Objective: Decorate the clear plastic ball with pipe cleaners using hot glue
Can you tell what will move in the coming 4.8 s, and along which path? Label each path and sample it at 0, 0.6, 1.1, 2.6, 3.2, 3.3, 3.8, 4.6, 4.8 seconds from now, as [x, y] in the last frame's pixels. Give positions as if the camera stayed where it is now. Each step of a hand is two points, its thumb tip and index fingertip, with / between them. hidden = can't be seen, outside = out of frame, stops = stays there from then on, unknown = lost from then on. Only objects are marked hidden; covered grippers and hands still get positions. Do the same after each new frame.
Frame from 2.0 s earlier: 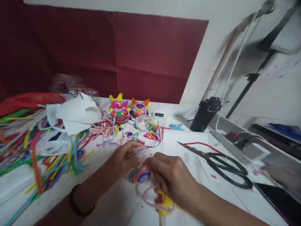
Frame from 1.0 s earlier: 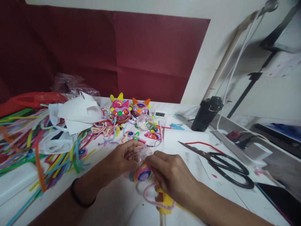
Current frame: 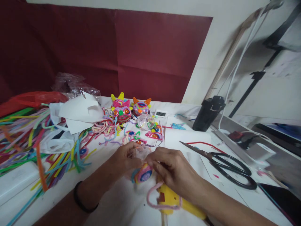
clear plastic ball with colorful spiral: [142, 165] [144, 165] [144, 165] [142, 157] [142, 157] [143, 157] [145, 158] [148, 160] [148, 160]
yellow hot glue gun: [169, 200] [169, 200] [169, 200] [169, 193] [211, 185] [202, 180] [204, 165] [196, 161] [194, 161]
pink pipe cleaner: [149, 198] [157, 193] [157, 192] [172, 168] [175, 157] [173, 154] [169, 178] stops
left hand: [146, 162]/[145, 153] [148, 162]/[145, 158] [151, 164]/[146, 160] [146, 154]/[146, 150] [148, 154]/[145, 151] [148, 154]/[146, 150] [148, 156]/[147, 152] [152, 158]/[148, 154] [151, 157]/[148, 155]
right hand: [153, 161]/[145, 168] [154, 158]/[150, 158] [153, 155]/[152, 161] [186, 201]/[171, 186] [231, 219]/[203, 205] [221, 190]/[198, 190] [218, 189]/[199, 190] [207, 176]/[194, 184] [207, 176]/[201, 192]

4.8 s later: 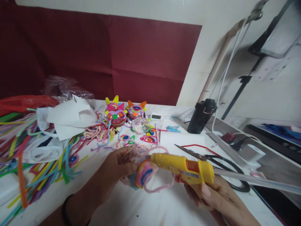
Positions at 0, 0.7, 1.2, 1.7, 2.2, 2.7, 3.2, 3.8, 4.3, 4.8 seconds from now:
clear plastic ball with colorful spiral: [140, 168] [141, 167] [141, 167] [142, 167] [142, 168] [142, 167] [142, 168] [142, 167] [140, 165] [135, 159]
yellow hot glue gun: [185, 169] [184, 170] [184, 170] [185, 168] [184, 167] [183, 166] [182, 167] [183, 166] [187, 197] [151, 210]
pink pipe cleaner: [162, 187] [164, 190] [166, 192] [168, 195] [170, 195] [170, 195] [169, 196] [169, 193] [171, 167] [169, 169]
left hand: [143, 165]/[141, 162] [142, 168]/[139, 160] [143, 169]/[139, 161] [143, 166]/[140, 160] [144, 166]/[140, 160] [143, 166]/[139, 158] [144, 166]/[140, 161] [143, 166]/[138, 161] [141, 162]/[140, 156] [136, 156]/[136, 150]
right hand: [199, 184]/[195, 200] [198, 187]/[195, 206] [200, 185]/[190, 201] [201, 182]/[204, 203] [201, 179]/[199, 199] [201, 177]/[206, 200] [202, 181]/[207, 202] [202, 177]/[204, 200] [204, 213]/[186, 198] outside/[161, 220]

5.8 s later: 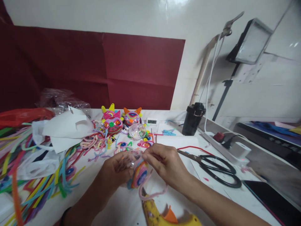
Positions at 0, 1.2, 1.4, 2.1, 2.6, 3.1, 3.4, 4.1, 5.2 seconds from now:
clear plastic ball with colorful spiral: [135, 169] [138, 168] [139, 170] [140, 171] [140, 171] [142, 172] stops
pink pipe cleaner: [159, 193] [162, 194] [163, 197] [167, 202] [165, 201] [167, 200] [167, 201] [168, 200] [165, 192]
left hand: [140, 169]/[137, 160] [136, 176]/[134, 169] [137, 179]/[134, 170] [138, 177]/[136, 168] [138, 177]/[142, 158] [140, 176]/[143, 157] [139, 177]/[143, 157] [141, 178]/[144, 157] [138, 173]/[139, 155]
right hand: [144, 155]/[144, 161] [143, 163]/[149, 153] [146, 164]/[141, 148] [146, 164]/[142, 154] [146, 162]/[144, 153] [147, 162]/[145, 153] [147, 162]/[145, 154] [147, 163]/[145, 154] [144, 158]/[148, 156]

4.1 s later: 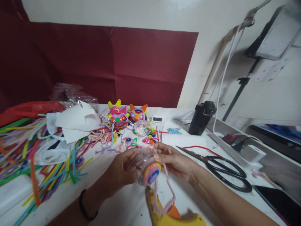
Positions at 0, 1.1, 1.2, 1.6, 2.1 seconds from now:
clear plastic ball with colorful spiral: [148, 166] [149, 165] [148, 166] [146, 166] [141, 169]
pink pipe cleaner: [173, 196] [170, 187] [170, 187] [168, 187] [164, 188]
left hand: [146, 172]/[150, 152] [143, 167]/[144, 150] [142, 164]/[144, 150] [142, 154]/[141, 149] [140, 156]/[139, 149]
right hand: [153, 158]/[151, 150] [150, 154]/[153, 152] [149, 154]/[152, 152] [145, 159]/[150, 151] [138, 162]/[144, 151]

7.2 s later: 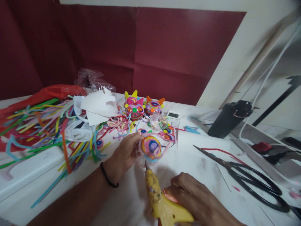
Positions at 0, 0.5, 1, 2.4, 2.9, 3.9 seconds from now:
clear plastic ball with colorful spiral: hidden hidden [148, 148] [152, 154] stops
yellow hot glue gun: [161, 202] [169, 203] [202, 207] stops
pink pipe cleaner: hidden hidden [167, 147] [171, 154] [172, 154] [172, 160]
right hand: [174, 225]/[166, 197] [188, 193]/[173, 191] [154, 178]/[142, 154] [144, 181]/[141, 162] [147, 181]/[142, 161] [149, 188]/[141, 175]

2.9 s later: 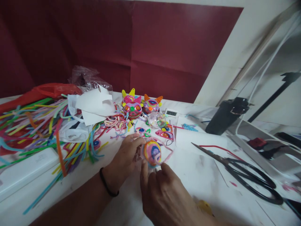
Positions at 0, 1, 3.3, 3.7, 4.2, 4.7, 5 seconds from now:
clear plastic ball with colorful spiral: [150, 154] [150, 155] [155, 152] [155, 152] [157, 153] stops
yellow hot glue gun: [203, 207] [203, 207] [229, 200] [217, 160] [211, 156] [208, 160] [207, 160]
pink pipe cleaner: [171, 153] [171, 159] [167, 180] [168, 182] stops
left hand: [144, 156]/[147, 146] [144, 158]/[148, 145] [157, 142]/[154, 141] [159, 147]/[154, 141] [161, 154]/[158, 147] [162, 157]/[160, 150] [163, 158]/[161, 152]
right hand: [146, 181]/[140, 161] [148, 189]/[139, 175] [254, 219]/[218, 189] [233, 171]/[206, 155] [224, 165]/[202, 160] [223, 169]/[202, 160] [223, 171]/[201, 158]

